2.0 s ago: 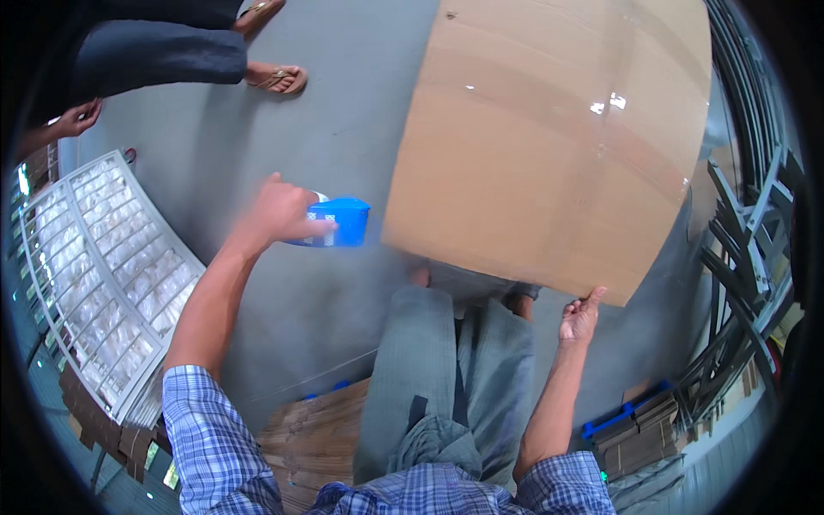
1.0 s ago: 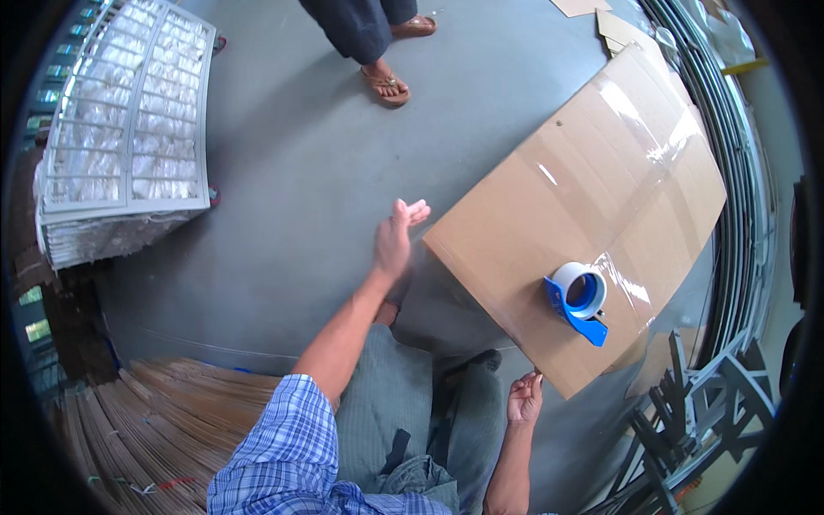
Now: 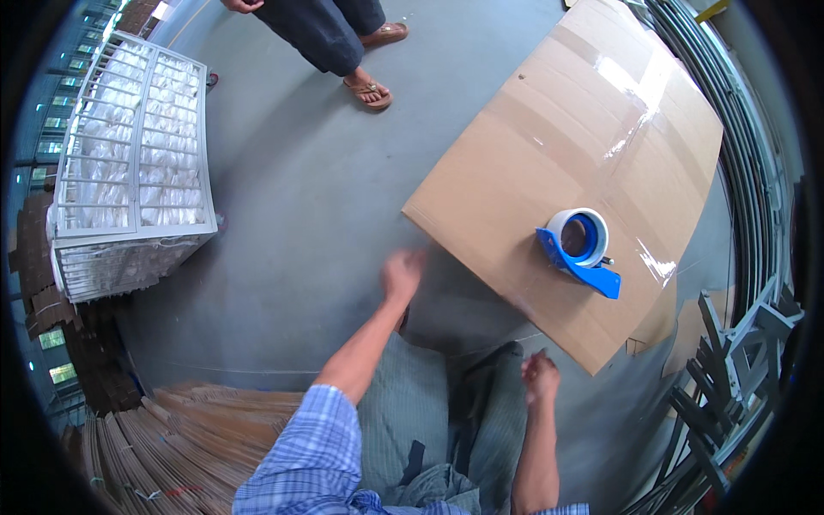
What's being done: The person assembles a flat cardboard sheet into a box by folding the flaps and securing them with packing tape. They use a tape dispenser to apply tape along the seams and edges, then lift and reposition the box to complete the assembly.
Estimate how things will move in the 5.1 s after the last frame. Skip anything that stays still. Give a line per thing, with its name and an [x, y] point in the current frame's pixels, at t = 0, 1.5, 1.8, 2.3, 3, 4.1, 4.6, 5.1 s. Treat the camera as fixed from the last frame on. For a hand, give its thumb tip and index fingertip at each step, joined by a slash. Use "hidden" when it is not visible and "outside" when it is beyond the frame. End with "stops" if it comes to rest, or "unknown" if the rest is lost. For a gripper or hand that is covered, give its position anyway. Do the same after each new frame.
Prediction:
blue tape dispenser with tape roll: [578, 250] [578, 250] [541, 224] [360, 119] [297, 141] [364, 296] [380, 306] [413, 323]
large assembled cardboard box: [573, 193] [573, 193] [598, 161] [546, 107] [489, 85] [448, 110] [456, 137] [456, 137]
left hand: [436, 260]/[424, 253] [529, 297]/[555, 268] [510, 242]/[524, 227] [376, 156]/[350, 144] [310, 162]/[306, 162] [386, 315]/[372, 310] [383, 321]/[373, 316] [402, 342]/[404, 332]
right hand: [534, 355]/[535, 357] [594, 374]/[584, 368] [603, 331]/[594, 323] [478, 288]/[519, 264] [588, 221]/[583, 228] [386, 218]/[401, 214] [454, 288]/[458, 266] [461, 330]/[449, 308]

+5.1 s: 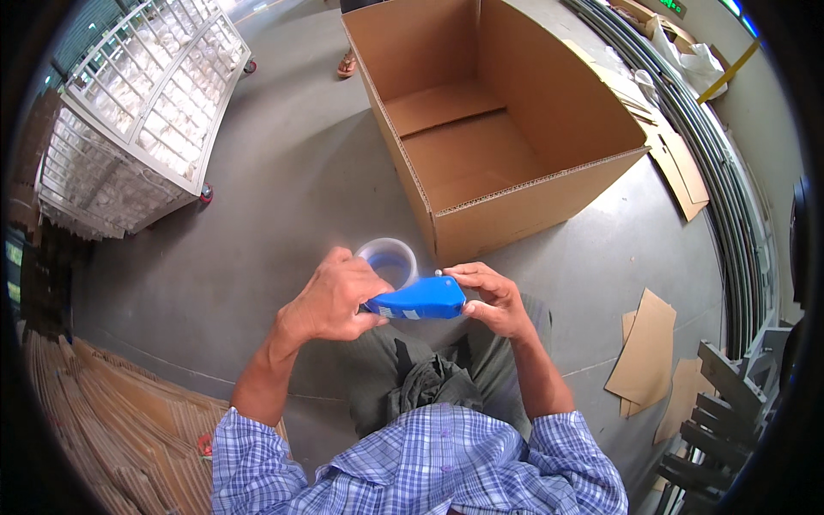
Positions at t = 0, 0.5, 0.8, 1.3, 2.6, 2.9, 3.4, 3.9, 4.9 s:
blue tape dispenser with tape roll: [406, 283] [337, 241] [342, 228] [341, 227] [405, 208] [401, 206] [516, 264] [423, 243] [281, 221]
large assembled cardboard box: [483, 131] [483, 131] [483, 131] [483, 131] [470, 119] [475, 115] [463, 144] [470, 162] [457, 175]
left hand: [379, 321]/[387, 302] [336, 265]/[316, 255] [338, 253]/[320, 243] [336, 254]/[318, 245] [397, 231]/[384, 218] [394, 229]/[382, 215] [508, 299]/[493, 284] [421, 276]/[395, 264] [279, 244]/[267, 233]
right hand: [463, 315]/[453, 283] [522, 221]/[520, 213] [520, 209]/[522, 199] [521, 202]/[525, 190] [477, 238]/[490, 221] [445, 213]/[466, 224] [568, 264]/[570, 261] [654, 269]/[653, 281] [398, 235]/[411, 205]

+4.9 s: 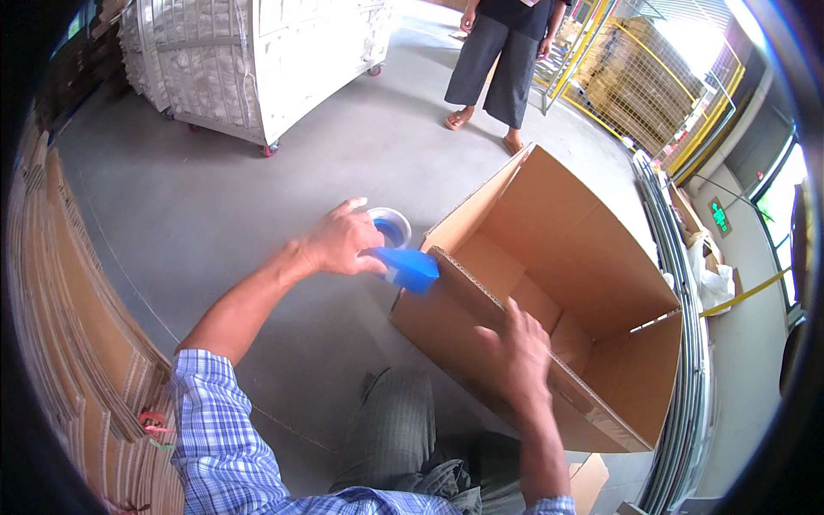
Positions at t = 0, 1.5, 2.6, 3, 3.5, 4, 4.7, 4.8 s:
blue tape dispenser with tape roll: [398, 252] [487, 383] [558, 340] [564, 411] [523, 438] [537, 460] [459, 317] [433, 307]
large assembled cardboard box: [547, 306] [609, 349] [624, 413] [658, 421] [648, 416] [596, 325] [554, 337] [550, 338]
left hand: [381, 271]/[372, 252] [469, 407]/[466, 388] [531, 346]/[539, 328] [535, 413]/[547, 398] [494, 445]/[497, 432] [522, 482]/[519, 477] [443, 345]/[424, 322] [412, 332]/[394, 307]
right hand: [496, 333]/[517, 314] [514, 375]/[533, 366] outside [577, 441]/[580, 442] [554, 427]/[555, 434] [564, 446]/[568, 453] [604, 483]/[607, 487] [610, 491]/[608, 493]

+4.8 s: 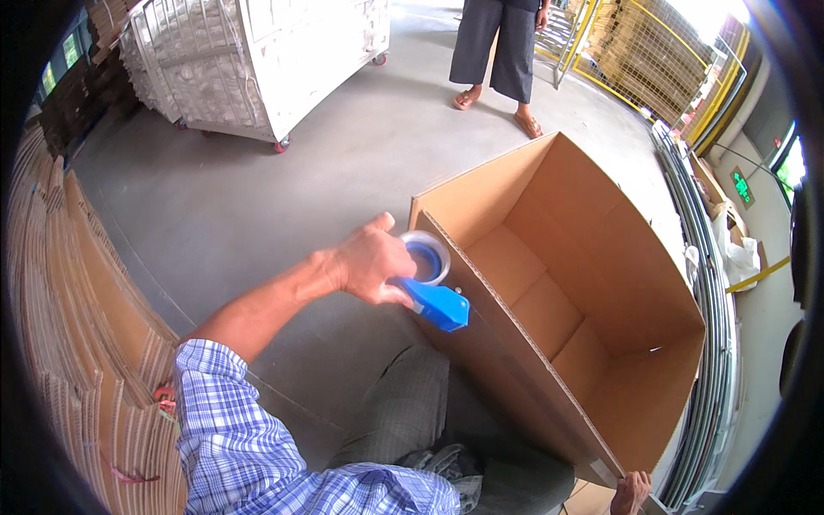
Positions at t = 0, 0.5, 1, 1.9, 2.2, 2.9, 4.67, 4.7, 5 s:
blue tape dispenser with tape roll: [429, 281] [446, 323] [447, 321] [433, 316] [445, 300] [505, 444] [603, 291] [599, 282] [616, 289]
large assembled cardboard box: [556, 312] [574, 325] [585, 318] [609, 320] [605, 317] [612, 366] [625, 447] [624, 446] [629, 439]
left hand: [408, 307]/[389, 282] [432, 358]/[416, 340] [439, 349]/[420, 330] [414, 347]/[400, 328] [421, 321]/[415, 301] [476, 464]/[478, 445] [606, 283]/[583, 284] [605, 280]/[582, 278] [605, 292]/[593, 290]
right hand: [625, 480]/[623, 482] [631, 438]/[634, 417] [437, 274]/[449, 281] [479, 345]/[472, 312] [486, 327]/[511, 284] [531, 474]/[541, 477] outside outside outside

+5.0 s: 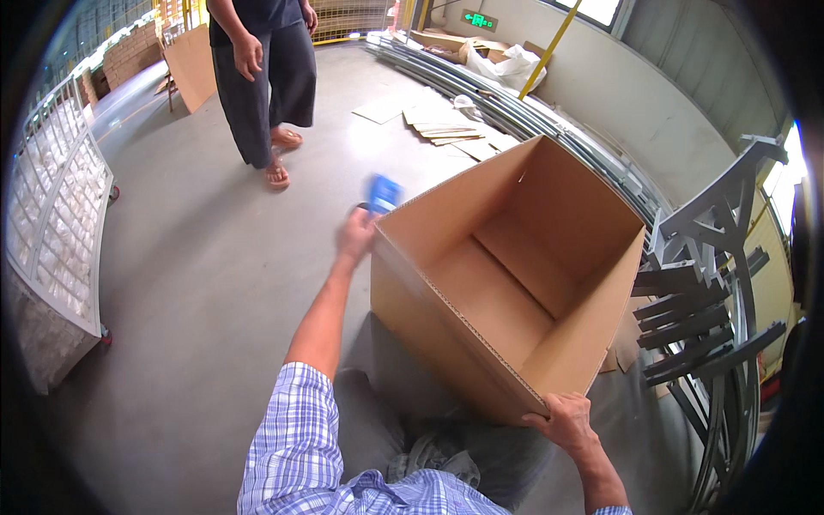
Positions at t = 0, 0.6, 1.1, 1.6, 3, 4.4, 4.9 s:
blue tape dispenser with tape roll: [380, 198] [272, 358] [255, 387] [256, 408] hidden outside hidden
large assembled cardboard box: [509, 283] [475, 226] [446, 223] [403, 204] hidden hidden hidden
left hand: [371, 210]/[364, 217] [279, 370]/[273, 373] [272, 407]/[261, 411] [284, 423]/[274, 429] outside outside unknown
right hand: [526, 416]/[550, 414] [359, 309]/[362, 307] [579, 284]/[597, 281] [574, 256]/[570, 251] unknown

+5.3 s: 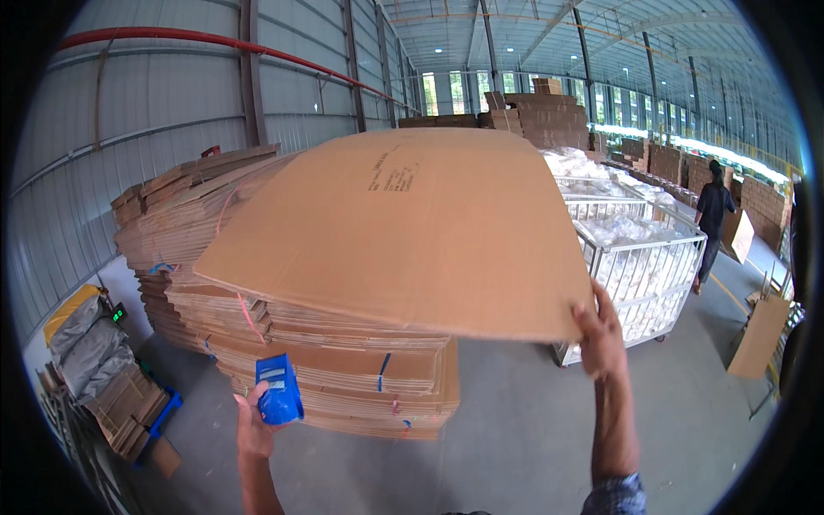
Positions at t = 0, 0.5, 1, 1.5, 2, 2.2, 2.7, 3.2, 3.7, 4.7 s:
blue tape dispenser with tape roll: [277, 390] [329, 425] [390, 455] [452, 477] outside [405, 509] outside outside outside outside
flat folded cardboard sheet: [412, 232] [383, 286] [466, 392] [528, 460] [624, 503] [631, 513] [634, 512] outside outside outside
left hand: [232, 396]/[265, 384] [259, 394]/[285, 373] [383, 456]/[373, 450] [474, 453]/[469, 448] outside [412, 514]/outside outside outside outside outside
right hand: [578, 305]/[584, 281] [389, 496]/[427, 468] [486, 496]/[477, 486] [589, 498]/[583, 494] [599, 514]/outside outside outside unknown

